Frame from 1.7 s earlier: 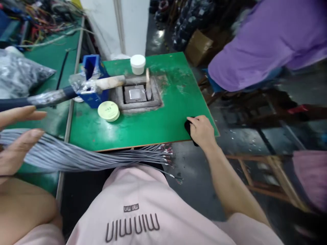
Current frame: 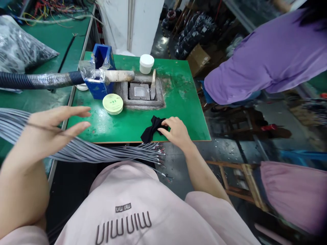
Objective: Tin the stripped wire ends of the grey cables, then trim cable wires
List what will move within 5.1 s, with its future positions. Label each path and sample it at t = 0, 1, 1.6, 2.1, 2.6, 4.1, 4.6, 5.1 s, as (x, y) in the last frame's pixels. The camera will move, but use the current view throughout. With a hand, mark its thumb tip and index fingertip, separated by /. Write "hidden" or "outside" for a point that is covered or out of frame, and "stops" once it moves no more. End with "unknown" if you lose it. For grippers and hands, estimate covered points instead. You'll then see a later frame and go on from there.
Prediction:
black cloth: (154, 129) (161, 131) (159, 131) (153, 129) (151, 132) (150, 126) (147, 128) (108, 110)
left hand: (98, 127)/(98, 115) (143, 129)/(139, 131) (151, 126)/(149, 127) (122, 106)/(120, 101) (96, 109)/(91, 102) (121, 113)/(103, 86) unknown
right hand: (160, 128)/(161, 128) (185, 133)/(180, 135) (172, 127)/(170, 126) (161, 132)/(156, 128) (156, 127)/(154, 126) (154, 129)/(151, 124) (147, 134)/(142, 132) (107, 115)/(104, 118)

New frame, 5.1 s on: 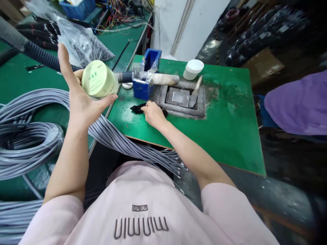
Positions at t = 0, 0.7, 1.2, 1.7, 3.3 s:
black cloth: (143, 109) (125, 101) (154, 114) (231, 132) (223, 103)
round pale green tub: hidden (90, 83) (111, 85) (150, 105) (150, 105)
right hand: (142, 113)/(138, 115) (126, 107)/(124, 109) (158, 117)/(152, 117) (236, 140)/(227, 134) (243, 95)/(236, 92)

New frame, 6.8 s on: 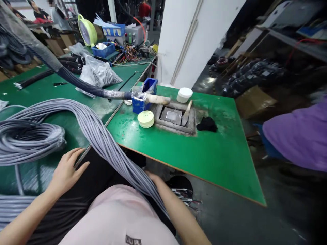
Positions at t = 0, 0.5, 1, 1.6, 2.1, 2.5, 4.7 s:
bundle of grey cables with stripped ends: (102, 142) (97, 132) (88, 116) (71, 181) (48, 217) outside hidden
left hand: (89, 162)/(86, 149) (86, 162)/(85, 147) (83, 169)/(85, 150) (32, 203)/(66, 171) unknown

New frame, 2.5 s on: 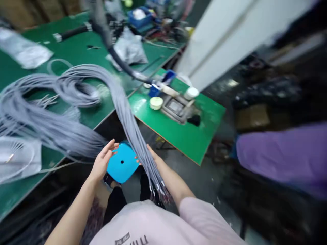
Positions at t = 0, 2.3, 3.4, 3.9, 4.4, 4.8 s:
single grey cable: (80, 116) (80, 116) (80, 116) (80, 116) (89, 114) (107, 119)
left hand: (113, 148)/(116, 138) (155, 161)/(146, 156) unknown

